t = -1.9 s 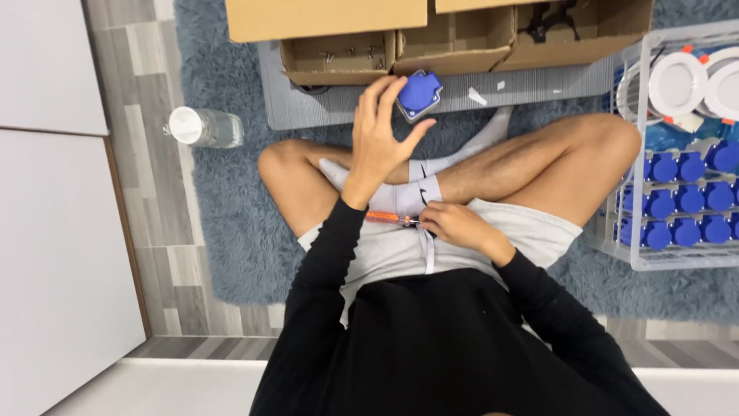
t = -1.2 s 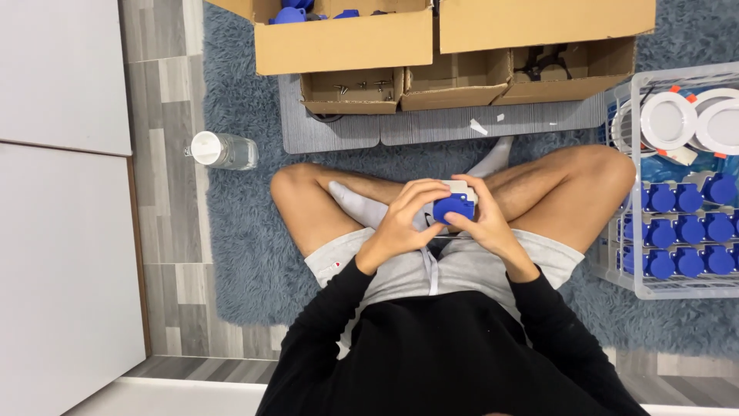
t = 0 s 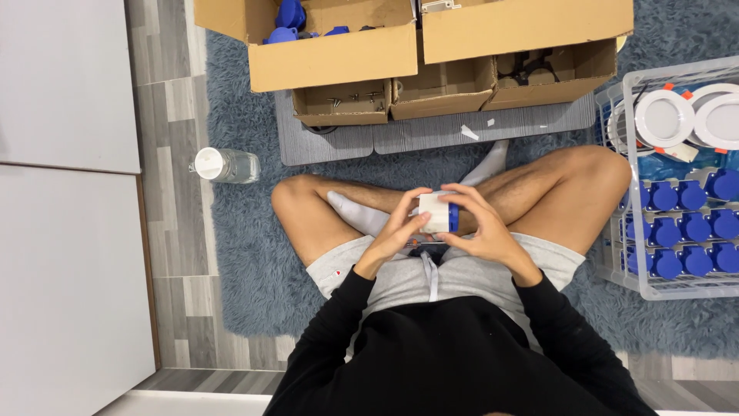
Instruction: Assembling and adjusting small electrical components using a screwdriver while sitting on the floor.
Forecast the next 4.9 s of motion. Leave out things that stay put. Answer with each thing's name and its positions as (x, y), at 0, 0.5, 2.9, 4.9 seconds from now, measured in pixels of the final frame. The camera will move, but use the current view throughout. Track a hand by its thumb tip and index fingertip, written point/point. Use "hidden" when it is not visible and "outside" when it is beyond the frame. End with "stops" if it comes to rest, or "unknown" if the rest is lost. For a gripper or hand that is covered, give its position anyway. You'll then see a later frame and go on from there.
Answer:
assembled blue and white socket: (438, 214) (439, 212) (722, 181) hidden
left hand: (426, 213)/(428, 189) (424, 207)/(434, 196) (426, 212)/(424, 200) (294, 128)/(267, 84)
right hand: (438, 237)/(438, 198) (444, 229)/(444, 192) (724, 187)/(728, 167) (512, 7)/(539, 14)

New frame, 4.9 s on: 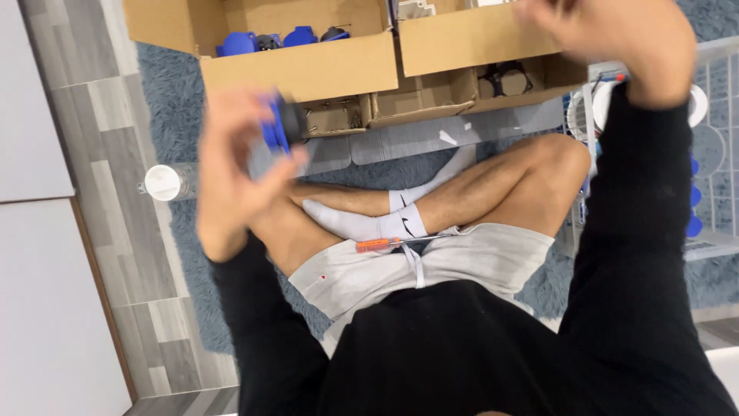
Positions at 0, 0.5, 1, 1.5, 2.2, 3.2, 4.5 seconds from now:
blue socket cover with black terminal core: (283, 122) (388, 195) (401, 168) (399, 156) (411, 148) stops
black rubber gasket: hidden hidden hidden (512, 83) (474, 143) (419, 186) (413, 140)
left hand: (303, 158)/(270, 113) (405, 210)/(390, 177) (421, 172)/(403, 150) (418, 160)/(391, 156) (418, 164)/(404, 158) (405, 197)/(415, 199) (404, 165)/(406, 159)
right hand: (527, 3)/(554, 12) (515, 87)/(510, 90) (503, 72)/(515, 83) (531, 94)/(526, 85) (484, 167)/(496, 155) (427, 192)/(426, 173) (426, 159)/(426, 155)

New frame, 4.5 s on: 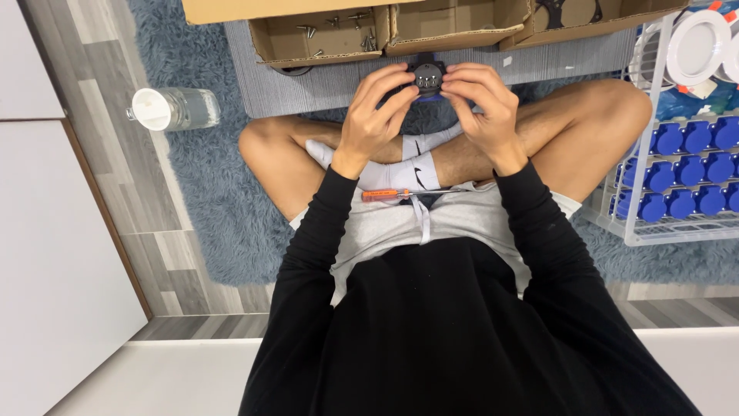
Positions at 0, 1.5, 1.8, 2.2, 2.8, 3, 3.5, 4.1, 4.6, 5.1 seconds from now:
blue socket cover with black terminal core: (428, 80) (425, 80) (423, 85) (424, 87) (415, 98) (401, 130) (396, 157) (394, 161) (381, 157) (397, 177)
black rubber gasket: (428, 65) (425, 63) (420, 69) (420, 70) (411, 83) (390, 125) (385, 151) (385, 158) (372, 156) hidden
white socket housing: hidden hidden hidden hidden hidden hidden hidden outside (529, 96) (428, 181)
left hand: (414, 98)/(417, 90) (425, 103)/(407, 68) (422, 109)/(403, 70) (422, 110)/(403, 72) (421, 118)/(406, 72) (415, 146)/(389, 113) (407, 179)/(380, 145) (409, 183)/(381, 143) (395, 182)/(369, 129) (417, 204)/(392, 158)
right hand: (442, 92)/(442, 87) (449, 96)/(445, 96) (444, 102)/(440, 100) (445, 106)/(438, 103) (496, 53)/(496, 60) outside outside outside (554, 64)/(500, 63) (426, 215)/(407, 160)

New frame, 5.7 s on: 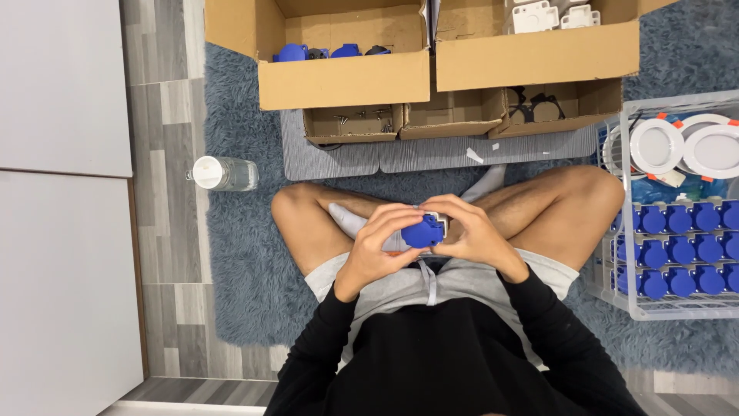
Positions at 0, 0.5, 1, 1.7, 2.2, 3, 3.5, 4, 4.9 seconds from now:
blue socket cover with black terminal core: (423, 232) (422, 230) (421, 221) (389, 229) (395, 236) (392, 235) (387, 237) (391, 232) (416, 241)
white socket housing: (436, 226) (436, 227) (435, 220) (399, 215) (398, 220) (397, 220) (396, 225) (400, 219) (414, 223)
left hand: (428, 243)/(423, 218) (426, 244)/(425, 216) (426, 234)/(419, 209) (400, 233)/(395, 203) (409, 242)/(396, 209) (399, 238)/(392, 212) (395, 234)/(391, 211) (395, 226)/(396, 206) (434, 245)/(414, 210)
right hand: (423, 249)/(421, 208) (424, 242)/(420, 210) (421, 233)/(421, 203) (444, 169)/(443, 123) (422, 103)/(445, 116) (429, 105)/(439, 117) (465, 172)/(460, 160) (417, 236)/(417, 226) (428, 218)/(422, 218)

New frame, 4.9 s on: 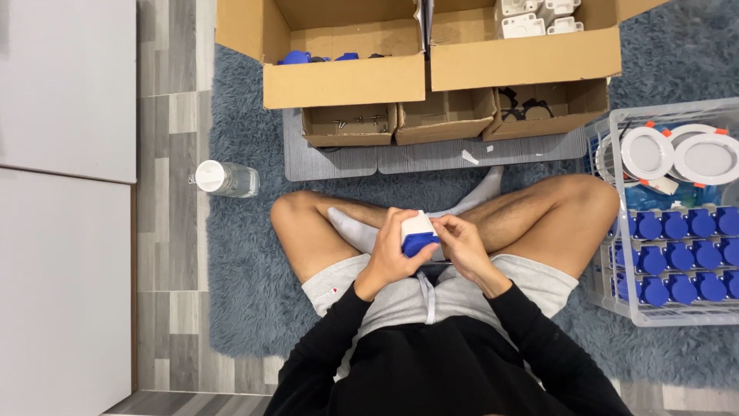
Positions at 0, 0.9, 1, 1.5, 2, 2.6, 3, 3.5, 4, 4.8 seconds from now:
blue socket cover with black terminal core: (419, 244) (431, 247) (427, 239) (435, 242) (419, 178) (424, 152) (430, 153) stops
white socket housing: (417, 226) (434, 231) (430, 223) (435, 224) (415, 190) (422, 163) stops
orange-handled screwdriver: (426, 263) (426, 263) (426, 263) (426, 263) (426, 263) (414, 262) (449, 247) (400, 208) (374, 114) (389, 114)
left hand: (437, 247)/(417, 214) (448, 260)/(439, 219) (445, 249)/(435, 211) (453, 247)/(438, 212) (435, 197)/(420, 160) (438, 172)/(407, 138) (452, 252)/(447, 244) (397, 210)/(411, 206) (391, 217)/(398, 208) (380, 212)/(386, 203)
right hand: (431, 223)/(425, 223) (452, 233)/(435, 234) (465, 229)/(451, 217) (457, 213)/(442, 225) (443, 275)/(442, 261) (448, 266)/(442, 261) (465, 246)/(465, 239) (441, 231)/(439, 217) (439, 125)/(452, 103) (417, 131)/(427, 116)

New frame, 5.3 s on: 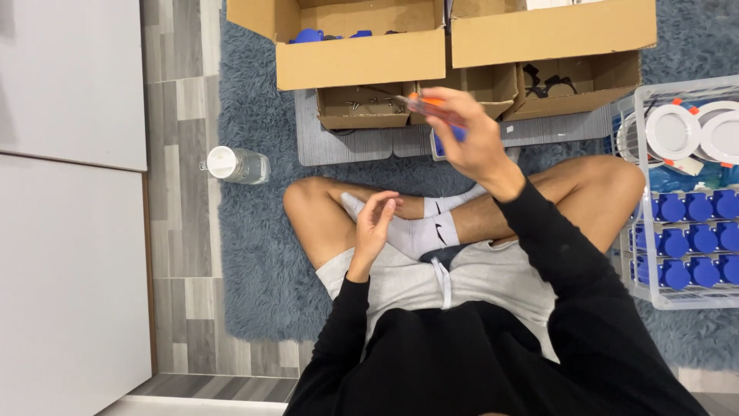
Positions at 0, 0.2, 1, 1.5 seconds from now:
orange-handled screwdriver: (412, 102) (456, 134) (480, 197) (482, 197)
small metal screw: hidden (358, 116) (388, 198) (387, 197)
left hand: (392, 202)/(398, 194) (382, 199)/(386, 184) (390, 200)/(393, 188) (375, 197)/(379, 193)
right hand: (426, 116)/(437, 106) (493, 145)/(512, 133) (526, 195)/(535, 186) (529, 196)/(538, 186)

